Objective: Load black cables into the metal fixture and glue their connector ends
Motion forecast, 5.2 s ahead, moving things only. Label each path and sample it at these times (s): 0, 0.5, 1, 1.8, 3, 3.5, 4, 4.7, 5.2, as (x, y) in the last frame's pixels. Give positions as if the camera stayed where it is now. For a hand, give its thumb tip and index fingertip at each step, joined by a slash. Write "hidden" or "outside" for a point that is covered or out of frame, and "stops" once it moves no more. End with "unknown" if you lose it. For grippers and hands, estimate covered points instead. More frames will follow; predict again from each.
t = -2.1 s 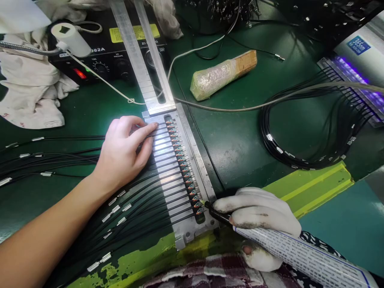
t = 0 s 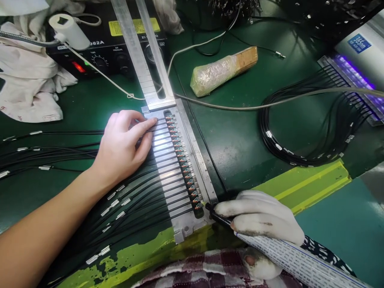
right hand: (245, 276)/(232, 233) (257, 263)/(234, 233) (248, 268)/(234, 234) (248, 272)/(235, 236) (251, 281)/(237, 241) outside/(238, 246) outside/(239, 247) outside/(239, 247) (259, 287)/(237, 242)

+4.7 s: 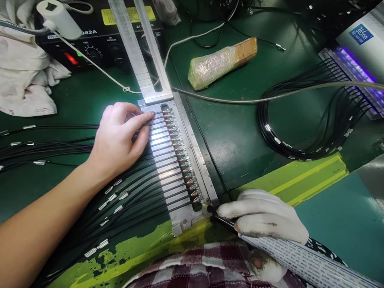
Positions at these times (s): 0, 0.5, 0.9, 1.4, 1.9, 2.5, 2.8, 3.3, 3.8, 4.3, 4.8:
glue dispensing syringe with hose: (301, 259) (298, 256) (296, 254) (302, 260) (300, 258) (350, 118) (334, 99) (283, 86) (236, 35) outside outside
tape-wrapped brown syringe sheath: (222, 63) (222, 63) (222, 63) (222, 63) (222, 63) (222, 63) (233, 48) (190, 124) (195, 79) (198, 49) (198, 49)
left hand: (151, 128)/(154, 115) (150, 128)/(152, 114) (150, 127)/(151, 114) (150, 128)/(153, 115) (149, 127)/(156, 116) (191, 92)/(192, 80) (215, 73)/(216, 41) (165, 149)/(170, 98) unknown
right hand: (252, 282)/(236, 237) (255, 275)/(234, 233) (257, 257)/(232, 229) (252, 284)/(236, 237) (256, 258)/(233, 230) outside/(370, 87) outside/(369, 65) (381, 2)/(271, 58) (296, 78)/(233, 94) (282, 35)/(266, 45) (261, 26)/(262, 27)

